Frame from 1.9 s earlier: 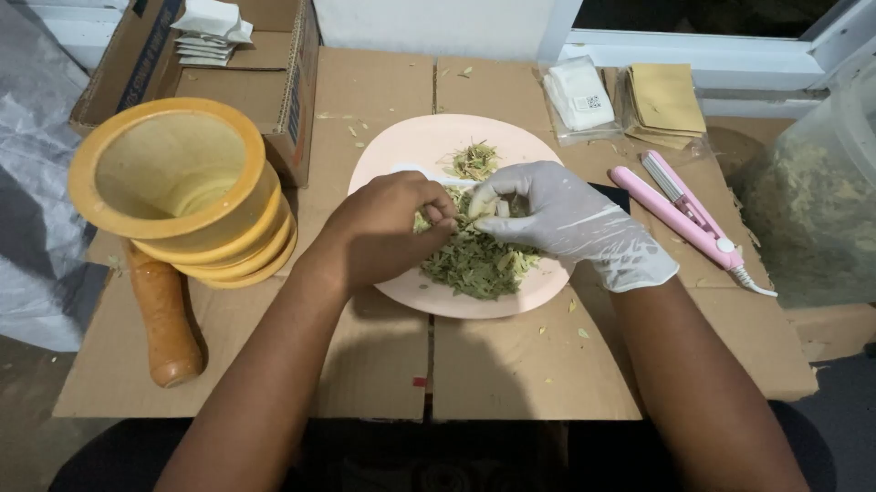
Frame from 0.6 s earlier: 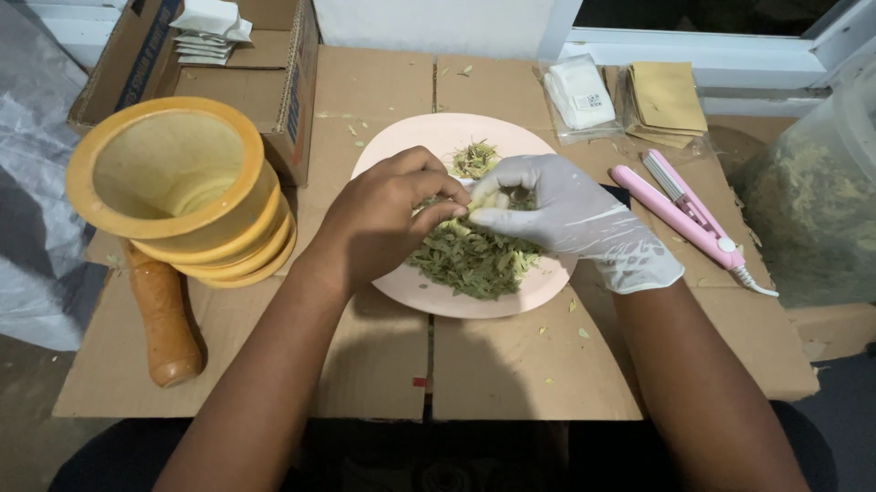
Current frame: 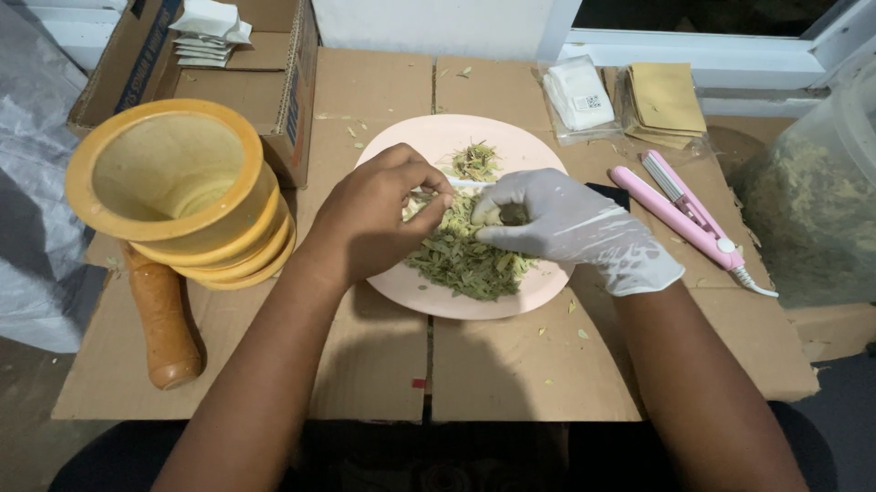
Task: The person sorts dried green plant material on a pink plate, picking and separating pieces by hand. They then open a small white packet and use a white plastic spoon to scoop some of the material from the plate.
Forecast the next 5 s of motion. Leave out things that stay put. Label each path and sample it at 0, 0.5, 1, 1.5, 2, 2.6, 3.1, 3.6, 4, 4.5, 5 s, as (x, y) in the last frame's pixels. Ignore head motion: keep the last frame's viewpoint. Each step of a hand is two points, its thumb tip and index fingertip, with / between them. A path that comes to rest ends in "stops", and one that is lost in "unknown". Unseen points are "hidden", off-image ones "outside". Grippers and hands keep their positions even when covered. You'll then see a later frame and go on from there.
left hand: (447, 198)/(444, 197) (440, 196)/(449, 180) (460, 245)/(456, 203) (460, 252)/(458, 213) (467, 240)/(464, 208) (474, 222)/(472, 219) (465, 208)/(452, 201) (455, 197)/(449, 187) (461, 223)/(459, 215) (465, 252)/(462, 239) (465, 244)/(456, 243)
right hand: (474, 239)/(473, 232) (479, 172)/(472, 160) (501, 229)/(478, 210) (500, 260)/(496, 237) (492, 241)/(495, 234) (482, 241)/(492, 239) (472, 229)/(475, 215) (473, 186)/(475, 180) (489, 194)/(489, 181) (492, 262)/(487, 238) (491, 246)/(487, 233)

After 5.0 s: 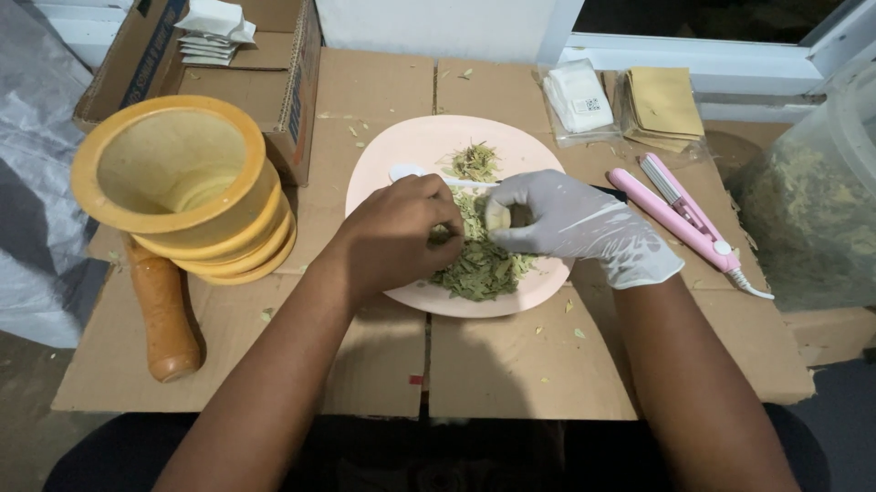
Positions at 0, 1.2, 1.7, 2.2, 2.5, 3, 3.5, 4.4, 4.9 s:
left hand: (464, 243)/(455, 242) (467, 219)/(467, 217) (462, 196)/(459, 203) (453, 191)/(457, 204) (455, 191)/(458, 202) (439, 220)/(459, 202) (443, 279)/(452, 212) (437, 210)/(445, 181) (450, 251)/(457, 207)
right hand: (490, 245)/(486, 233) (476, 240)/(487, 234) (464, 225)/(472, 212) (462, 194)/(456, 182) (473, 178)/(469, 173) (482, 194)/(473, 185) (495, 242)/(484, 217) (484, 201)/(478, 176) (494, 241)/(499, 224)

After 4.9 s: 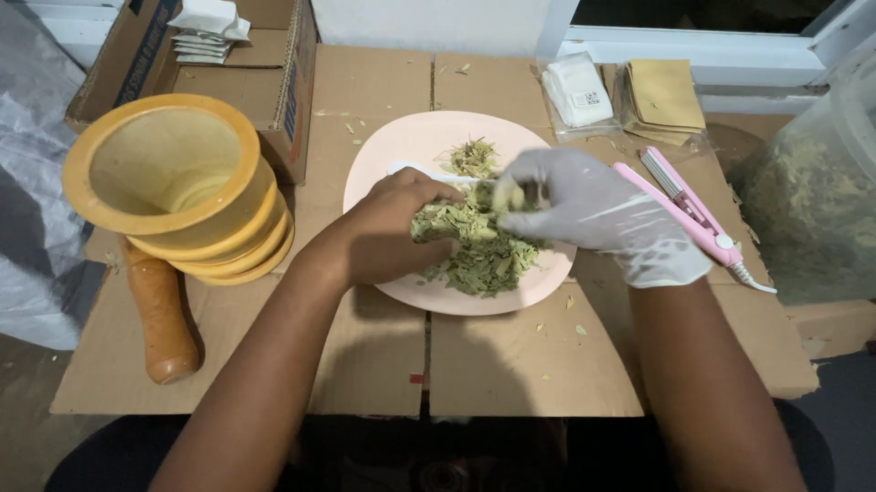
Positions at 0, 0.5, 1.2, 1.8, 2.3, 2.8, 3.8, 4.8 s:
left hand: (450, 249)/(456, 204) (462, 270)/(470, 220) (468, 240)/(465, 236) (469, 224)/(467, 209) (464, 205)/(468, 198) (460, 202)/(464, 183) (456, 197)/(457, 165) (400, 251)/(410, 219)
right hand: (494, 238)/(499, 221) (511, 273)/(501, 247) (488, 245)/(489, 240) (477, 220)/(483, 222) (471, 221)/(480, 214) (474, 203)/(479, 201) (472, 213)/(472, 202) (543, 243)/(530, 218)

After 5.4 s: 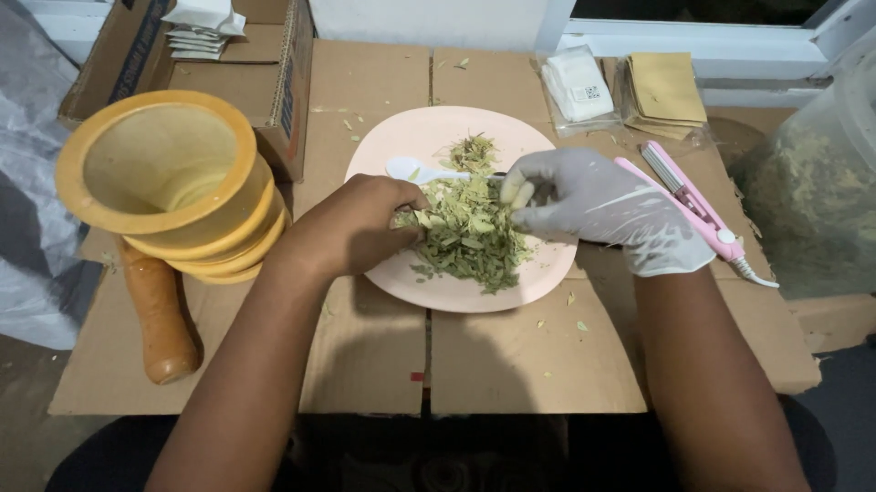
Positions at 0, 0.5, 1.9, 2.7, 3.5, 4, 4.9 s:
left hand: (409, 228)/(424, 209) (473, 273)/(469, 217) (431, 219)/(426, 193) (442, 274)/(451, 250) (453, 215)/(451, 212) (448, 210)/(450, 171) (434, 211)/(444, 186)
right hand: (516, 230)/(509, 215) (505, 273)/(485, 206) (508, 224)/(499, 191) (484, 246)/(504, 229) (492, 222)/(495, 213) (479, 207)/(474, 200) (484, 221)/(476, 212)

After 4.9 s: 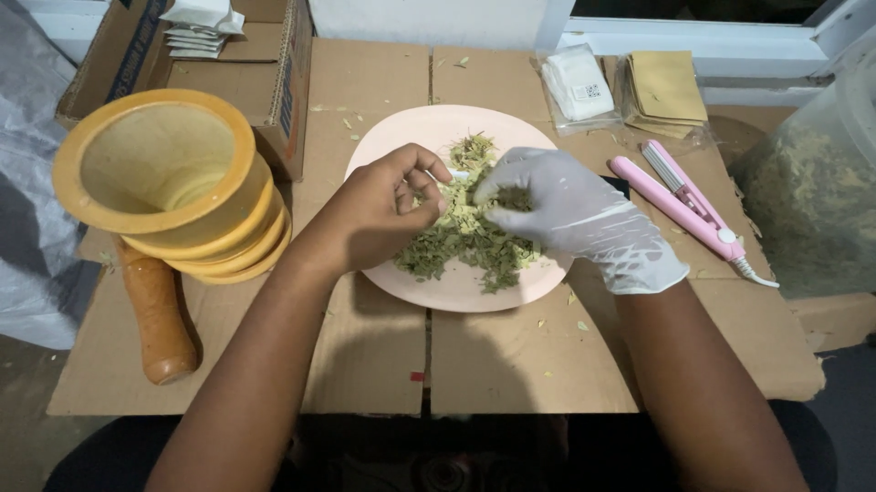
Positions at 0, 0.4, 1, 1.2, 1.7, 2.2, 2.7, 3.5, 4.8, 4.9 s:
left hand: (434, 211)/(444, 185) (425, 220)/(442, 198) (448, 223)/(454, 213) (458, 221)/(461, 220) (451, 187)/(451, 186) (447, 189)/(448, 190) (398, 222)/(408, 208) (434, 248)/(443, 200) (423, 267)/(440, 218) (420, 265)/(439, 218)
right hand: (484, 221)/(476, 211) (467, 267)/(480, 248) (473, 240)/(493, 215) (474, 233)/(492, 218) (458, 208)/(470, 192) (466, 189)/(471, 178) (500, 198)/(486, 188) (499, 239)/(476, 201) (489, 269)/(502, 251) (478, 270)/(492, 245)

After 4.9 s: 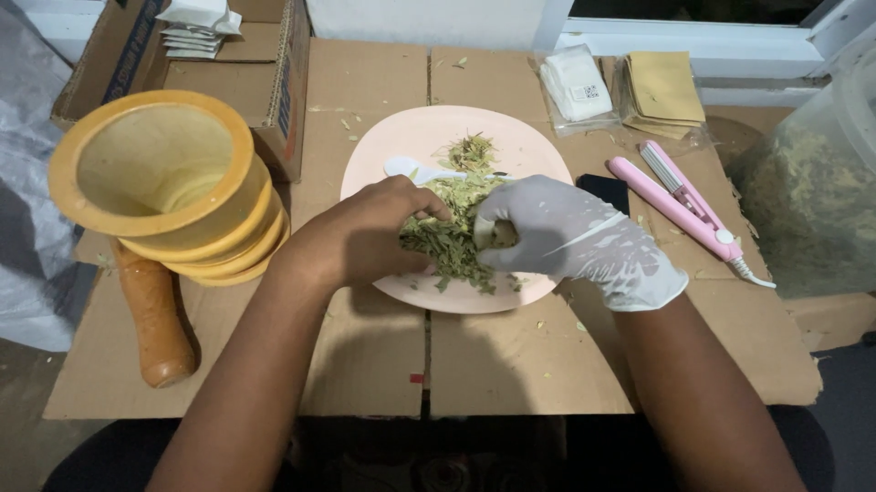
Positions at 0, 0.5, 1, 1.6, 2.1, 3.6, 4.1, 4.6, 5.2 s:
left hand: (419, 266)/(438, 219) (436, 275)/(438, 207) (446, 262)/(447, 223) (427, 214)/(428, 199) (431, 221)/(435, 209) (415, 212)/(424, 200) (427, 198)/(439, 198) (440, 221)/(448, 205) (443, 225)/(450, 216)
right hand: (478, 271)/(491, 246) (477, 247)/(466, 218) (464, 253)/(466, 222) (502, 221)/(496, 208) (506, 222)/(498, 209) (458, 218)/(453, 210) (470, 199)/(459, 191) (485, 236)/(487, 225) (472, 228)/(488, 223)

